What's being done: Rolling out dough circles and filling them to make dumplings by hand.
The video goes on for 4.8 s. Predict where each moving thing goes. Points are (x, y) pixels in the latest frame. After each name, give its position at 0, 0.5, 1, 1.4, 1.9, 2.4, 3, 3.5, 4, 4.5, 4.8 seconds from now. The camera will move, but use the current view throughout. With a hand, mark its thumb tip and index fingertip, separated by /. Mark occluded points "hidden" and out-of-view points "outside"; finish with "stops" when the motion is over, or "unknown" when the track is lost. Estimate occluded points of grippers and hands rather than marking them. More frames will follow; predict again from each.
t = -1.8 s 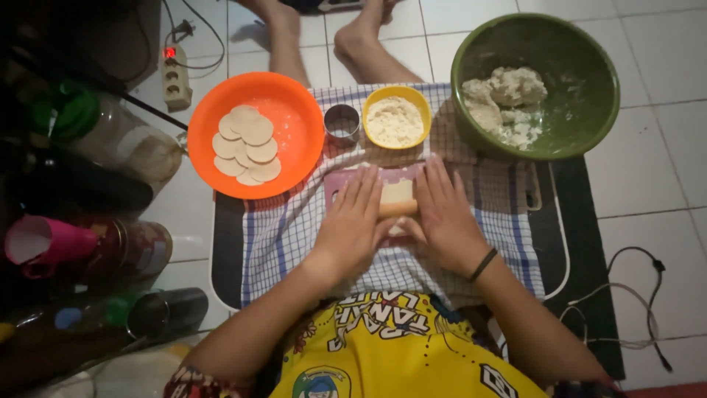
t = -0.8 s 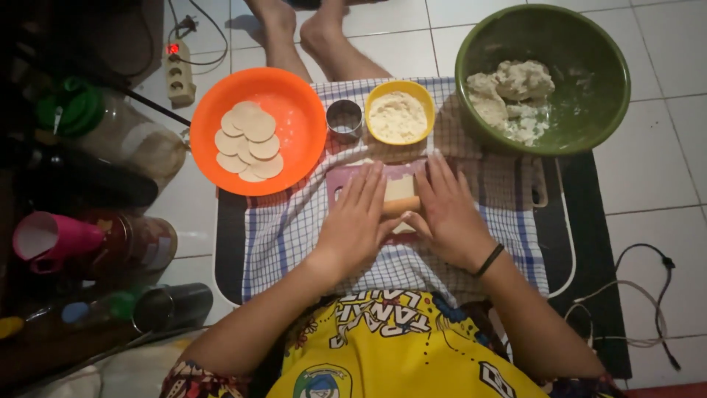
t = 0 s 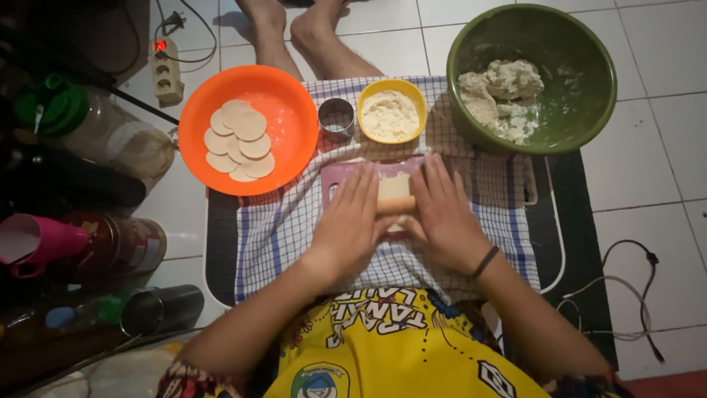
left hand: (399, 222)/(375, 174) (397, 216)/(373, 170) (397, 214)/(375, 170) (395, 209)/(374, 166) (395, 207)/(374, 165) (397, 206)/(375, 165) (401, 218)/(376, 172) (400, 218)/(378, 171) (399, 217)/(377, 171) (398, 213)/(377, 170) (398, 210)/(376, 166)

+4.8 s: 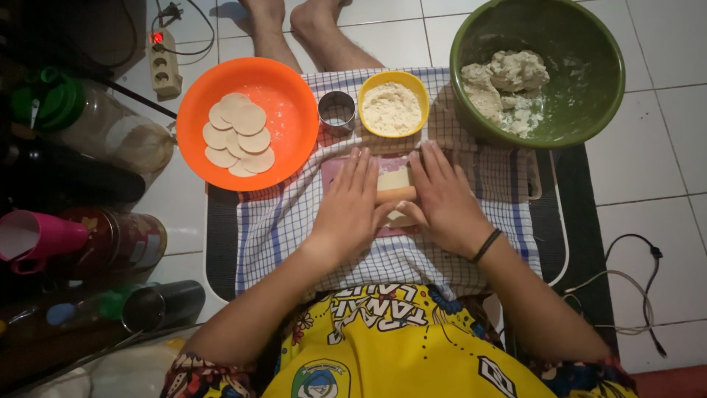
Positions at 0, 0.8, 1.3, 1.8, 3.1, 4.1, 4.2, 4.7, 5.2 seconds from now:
left hand: (398, 204)/(375, 160) (398, 205)/(374, 160) (403, 223)/(379, 173) (399, 219)/(377, 171) (397, 204)/(375, 160) stops
right hand: (397, 206)/(414, 156) (397, 205)/(414, 155) (400, 225)/(415, 169) (398, 221)/(416, 168) (397, 205)/(413, 155) stops

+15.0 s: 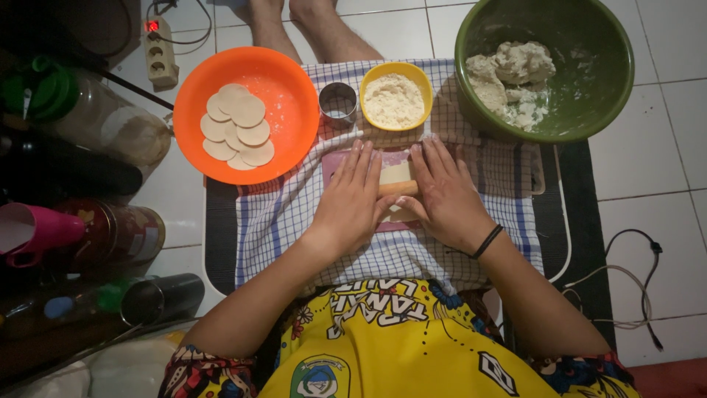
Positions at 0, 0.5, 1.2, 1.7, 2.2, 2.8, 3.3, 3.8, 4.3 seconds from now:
wooden rolling pin: (398, 189) (398, 190) (398, 189) (400, 204) (401, 206) (396, 188) stops
left hand: (397, 197)/(377, 154) (397, 197)/(377, 153) (396, 198)/(377, 154) (407, 231)/(383, 178) (407, 237)/(385, 184) (398, 199)/(376, 152) stops
right hand: (397, 201)/(416, 150) (397, 199)/(416, 150) (398, 202)/(415, 150) (401, 232)/(416, 175) (401, 238)/(418, 180) (397, 200)/(412, 147) (397, 195)/(413, 145) stops

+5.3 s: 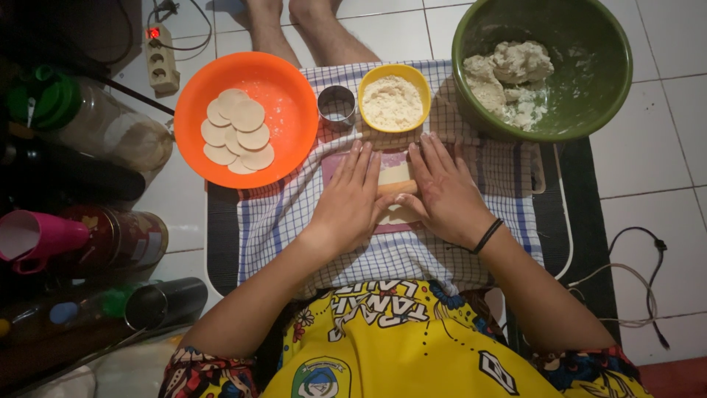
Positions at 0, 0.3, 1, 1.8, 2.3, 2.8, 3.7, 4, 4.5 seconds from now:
wooden rolling pin: (397, 188) (397, 188) (399, 196) (398, 192) (398, 191) (398, 191) (398, 190) (400, 197) (401, 203)
left hand: (396, 197)/(377, 154) (396, 197)/(377, 153) (403, 214)/(379, 162) (400, 204)/(377, 156) (399, 203)/(376, 157) (401, 202)/(377, 157) (399, 200)/(377, 156) (402, 211)/(379, 162) (406, 225)/(383, 173)
right hand: (398, 199)/(414, 149) (396, 198)/(414, 149) (401, 217)/(414, 159) (399, 206)/(414, 151) (398, 206)/(415, 151) (398, 202)/(415, 151) (398, 202)/(415, 151) (398, 212)/(413, 154) (399, 226)/(417, 164)

